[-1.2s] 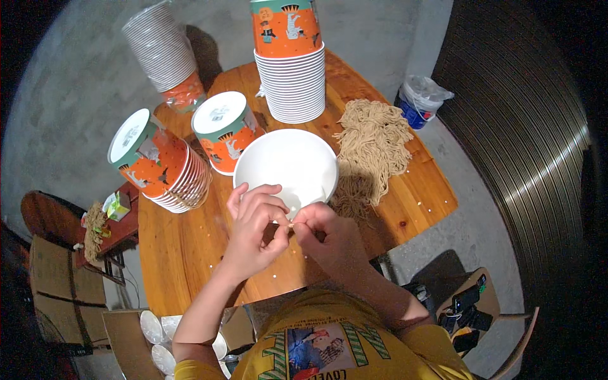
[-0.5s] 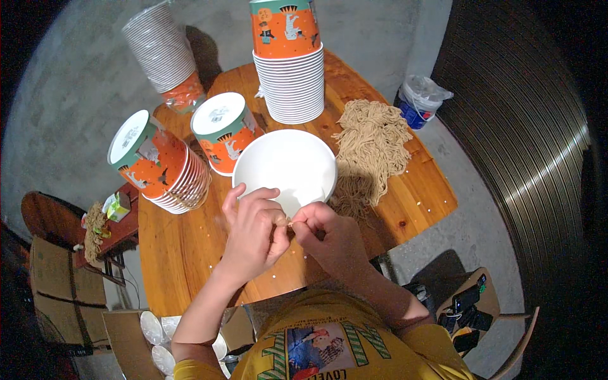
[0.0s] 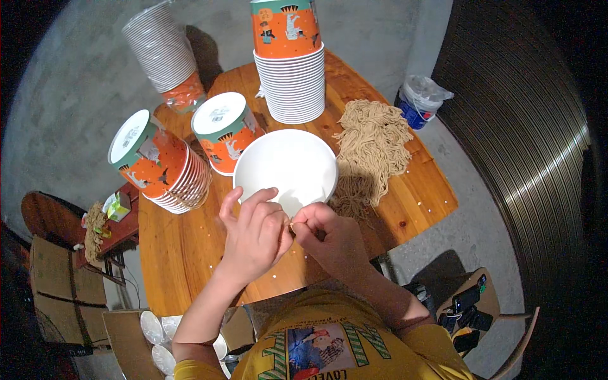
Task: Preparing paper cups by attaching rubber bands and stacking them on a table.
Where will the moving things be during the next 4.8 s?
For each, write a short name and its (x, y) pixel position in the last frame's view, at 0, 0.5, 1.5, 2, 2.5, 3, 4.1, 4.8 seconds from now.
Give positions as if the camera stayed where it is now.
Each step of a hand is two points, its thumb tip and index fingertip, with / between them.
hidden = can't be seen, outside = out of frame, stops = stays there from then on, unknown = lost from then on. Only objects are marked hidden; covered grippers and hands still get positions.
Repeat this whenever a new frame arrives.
left hand: (282, 224)/(282, 219) (281, 226)/(280, 222) (279, 222)/(275, 219) (274, 222)/(271, 213) (287, 220)/(281, 215) stops

